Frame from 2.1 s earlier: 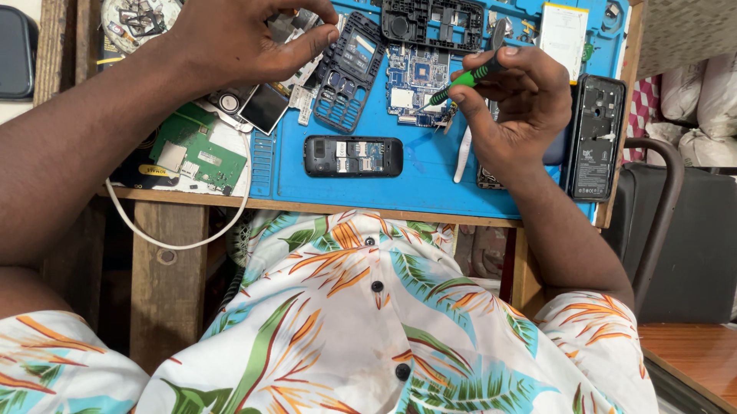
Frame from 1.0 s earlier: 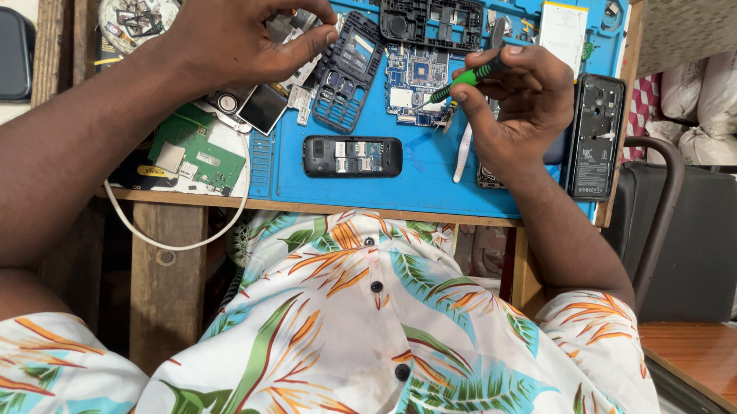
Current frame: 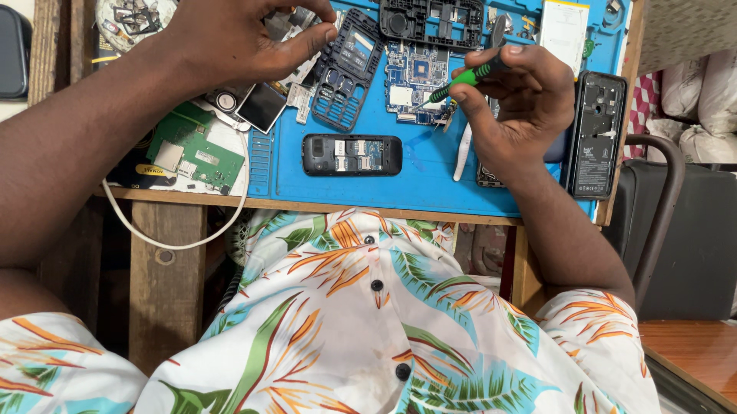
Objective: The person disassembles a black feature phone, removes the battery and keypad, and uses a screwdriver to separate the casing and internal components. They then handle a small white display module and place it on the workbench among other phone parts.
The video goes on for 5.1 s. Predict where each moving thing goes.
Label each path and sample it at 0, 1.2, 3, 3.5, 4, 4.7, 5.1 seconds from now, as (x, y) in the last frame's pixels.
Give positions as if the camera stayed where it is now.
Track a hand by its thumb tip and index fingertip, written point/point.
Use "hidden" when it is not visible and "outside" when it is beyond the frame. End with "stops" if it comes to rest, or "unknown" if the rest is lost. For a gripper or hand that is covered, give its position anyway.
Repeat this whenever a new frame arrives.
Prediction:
green and black screwdriver: (468, 78) (463, 77) (454, 66) (462, 71) (465, 71) (464, 97) (453, 113)
grey metal smartphone chassis: (234, 91) (234, 91) hidden (232, 73) (208, 44) (176, 67) (176, 67)
right hand: (457, 94)/(504, 56) (455, 93)/(501, 54) (434, 105)/(495, 25) (434, 109)/(505, 37) (437, 111)/(515, 36) (441, 126)/(504, 58) (426, 140)/(491, 84)

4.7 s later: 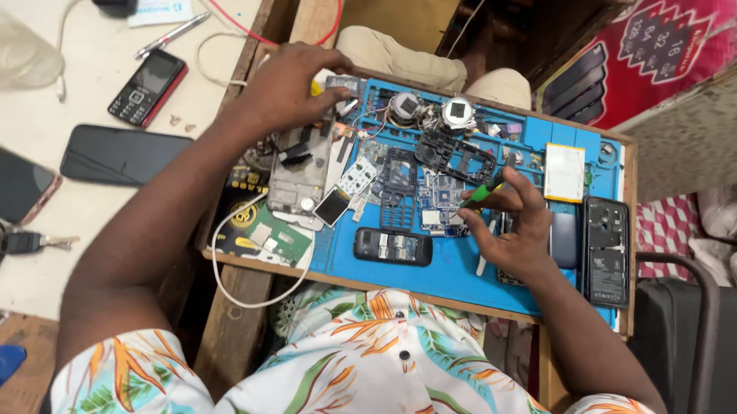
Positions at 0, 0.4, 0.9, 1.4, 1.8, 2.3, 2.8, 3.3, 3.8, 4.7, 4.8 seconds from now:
green and black screwdriver: (480, 193) (472, 204) (492, 191) (480, 204) (474, 205) (470, 205) (472, 203) (483, 194) (518, 170) (464, 188) (465, 189)
dark phone front casing: (398, 189) (398, 189) (398, 189) (398, 189) (398, 189) (398, 189) (398, 189) (427, 178) (431, 175) (440, 173) (440, 173)
rubber phone keypad: hidden hidden hidden hidden hidden hidden hidden (393, 178) (391, 180) (396, 158) (411, 143)
white board with small display: (347, 191) (347, 191) (347, 191) (347, 191) (345, 184) (326, 177) (344, 181) stops
left hand: (346, 95)/(346, 71) (363, 89)/(361, 68) (356, 91)/(350, 77) (371, 104)/(354, 87) (358, 193)/(376, 151) (316, 185)/(350, 147) (372, 184)/(378, 151) (391, 175)/(424, 152) (381, 198)/(414, 165) (389, 175)/(410, 157) (395, 154)/(405, 137)
right hand: (464, 215)/(507, 168) (452, 224)/(497, 185) (468, 216)/(526, 175) (464, 219)/(511, 184) (461, 218)/(508, 186) (458, 221)/(503, 184) (460, 220)/(507, 182) (470, 208)/(519, 170) (501, 182)/(542, 141) (420, 219)/(450, 163) (422, 219)/(453, 161)

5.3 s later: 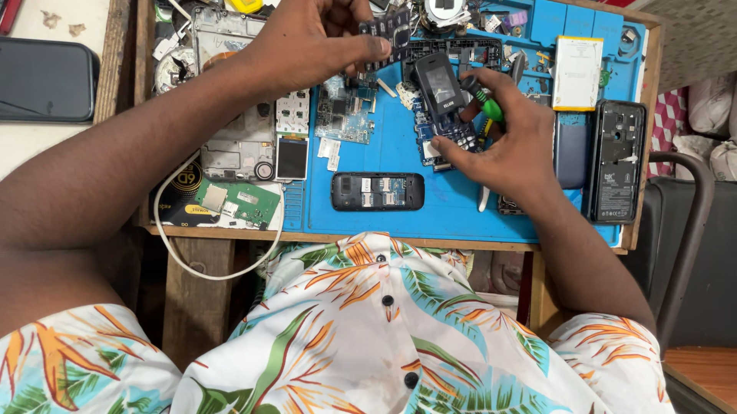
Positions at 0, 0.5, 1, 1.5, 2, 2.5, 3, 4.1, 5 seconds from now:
green and black screwdriver: (489, 108) (485, 113) (509, 102) (510, 129) (513, 128) (529, 130) (538, 141) (529, 147) (523, 146)
dark phone front casing: (444, 103) (438, 102) (472, 87) (476, 88) (474, 95) (489, 102) (501, 112) (489, 122) (487, 120)
rubber phone keypad: (386, 37) (389, 54) (421, 84) (454, 127) (446, 127) (452, 132) (453, 115) (448, 117) (444, 113)
left hand: (383, 51)/(367, 39) (387, 79)/(398, 22) (408, 96)/(424, 74) (435, 146)/(461, 126) (429, 132)/(442, 118) (427, 153)/(454, 107) (427, 110)/(434, 97) (425, 118)/(442, 104) (424, 113)/(432, 99)
right hand: (438, 144)/(470, 77) (444, 130)/(463, 83) (477, 116)/(488, 108) (453, 128)/(485, 106) (463, 124)/(470, 114) (488, 127)/(487, 117) (505, 137)/(493, 125) (487, 140)/(476, 124) (483, 136)/(475, 123)

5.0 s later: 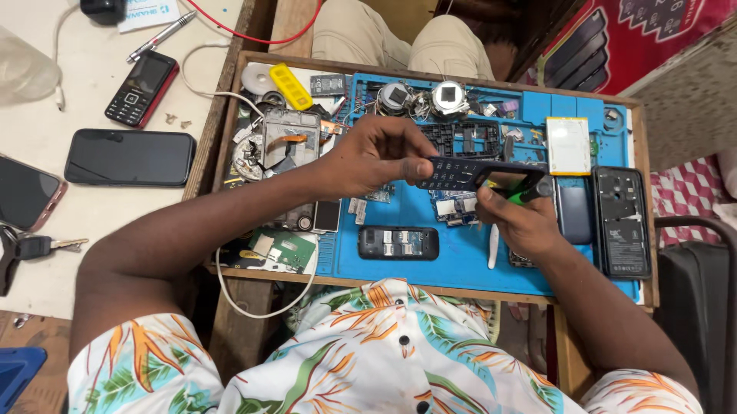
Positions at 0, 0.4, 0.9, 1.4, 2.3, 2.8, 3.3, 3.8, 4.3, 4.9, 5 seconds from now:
green and black screwdriver: (521, 198) (522, 198) (512, 201) (516, 205) (515, 206) (519, 198) (529, 197) (537, 197) (536, 190) (519, 193) (477, 206)
dark phone front casing: (480, 176) (485, 178) (479, 180) (476, 185) (468, 191) (476, 174) (482, 179) (465, 174) (337, 129) (299, 123) (301, 126)
rubber phone keypad: (447, 174) (450, 175) (451, 177) (448, 182) (434, 192) (444, 170) (449, 178) (440, 169) (324, 132) (284, 128) (286, 133)
left hand: (426, 172)/(433, 162) (420, 189)/(429, 166) (430, 176)/(436, 174) (430, 186)/(444, 167) (419, 208)/(439, 181) (416, 182)/(427, 161) (415, 185)/(425, 174) (395, 176)/(418, 169) (299, 150)/(315, 142) (258, 152)/(256, 145) (259, 152)/(258, 147)
right hand: (485, 192)/(477, 182) (489, 194)/(482, 179) (472, 197)/(467, 179) (471, 200)/(468, 182) (475, 208)/(470, 189) (479, 193)/(474, 189) (485, 196)/(485, 178) (481, 196)/(501, 155) (483, 185)/(493, 170) (479, 188)/(465, 180) (452, 210)/(441, 194)

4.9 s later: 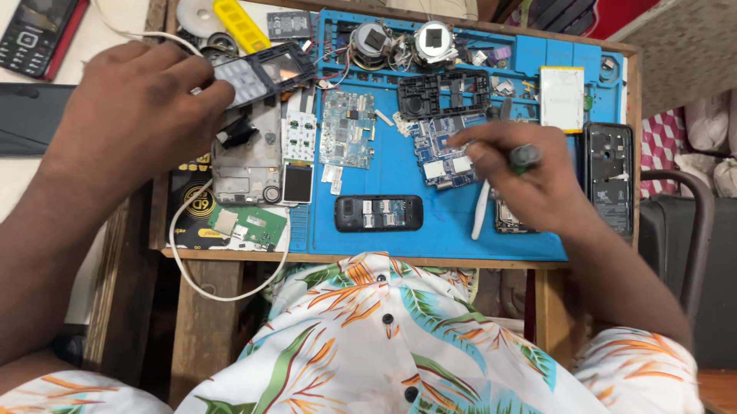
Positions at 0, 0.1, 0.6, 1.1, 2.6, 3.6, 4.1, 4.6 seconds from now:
green and black screwdriver: (519, 161) (471, 175) (475, 168) (480, 161) (610, 103) (549, 96) (580, 69) (557, 81)
dark phone front casing: (260, 76) (263, 80) (274, 83) (282, 88) (329, 79) (315, 95) stops
rubber phone keypad: (242, 83) (244, 89) (256, 91) (267, 98) hidden (294, 112) stops
black plastic phone inner frame: (444, 95) (444, 95) (444, 95) (444, 95) (444, 95) (482, 73) (515, 72) (511, 68)
yellow screwdriver: (498, 131) (498, 131) (498, 131) hidden (362, 114) (268, 101) stops
grey-green circuit board: (348, 130) (348, 130) (366, 137) (392, 159) stops
left hand: (210, 114)/(207, 105) (212, 114)/(209, 108) (218, 121)/(226, 105) (228, 128)/(242, 115) (363, 130)/(376, 106) (277, 107)/(279, 85) stops
right hand: (475, 155)/(458, 146) (443, 180)/(430, 161) (409, 175)/(369, 146) (453, 165)/(435, 141) (663, 75)/(601, 84) (540, 91)/(530, 79) (556, 78)/(556, 80) (553, 94)/(554, 78)

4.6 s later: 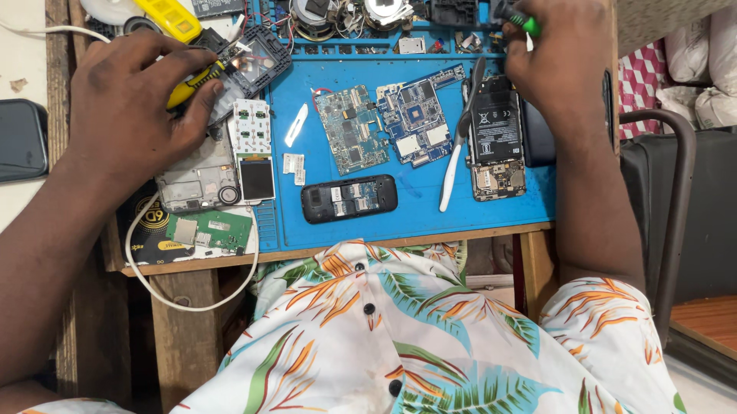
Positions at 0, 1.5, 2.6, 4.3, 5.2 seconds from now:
green and black screwdriver: (527, 23) (417, 145) (324, 106) (426, 18) (438, 53)
dark phone front casing: (248, 67) (232, 66) (190, 41) (193, 57) (237, 86)
rubber phone keypad: (229, 90) (212, 93) (172, 70) (177, 73) (218, 110)
black plastic phone inner frame: (474, 12) (458, 15) stops
white board with small display: (254, 151) (254, 151) (254, 151) (369, 80) (398, 65)
yellow screwdriver: (191, 86) (179, 83) (128, 51) hidden (178, 89)
blue circuit board: (415, 122) (394, 122) (399, 136) stops
white-handled toothbrush: (456, 155) (423, 194) (433, 173) stops
left hand: (209, 91)/(203, 64) (194, 91)/(189, 67) (164, 52)/(144, 37) (163, 50)/(155, 55) (213, 97)/(198, 79)
right hand: (524, 39)/(523, 20) (380, 151)/(367, 114) (341, 111)/(284, 104) (394, 48)/(394, 39) (417, 73)/(407, 40)

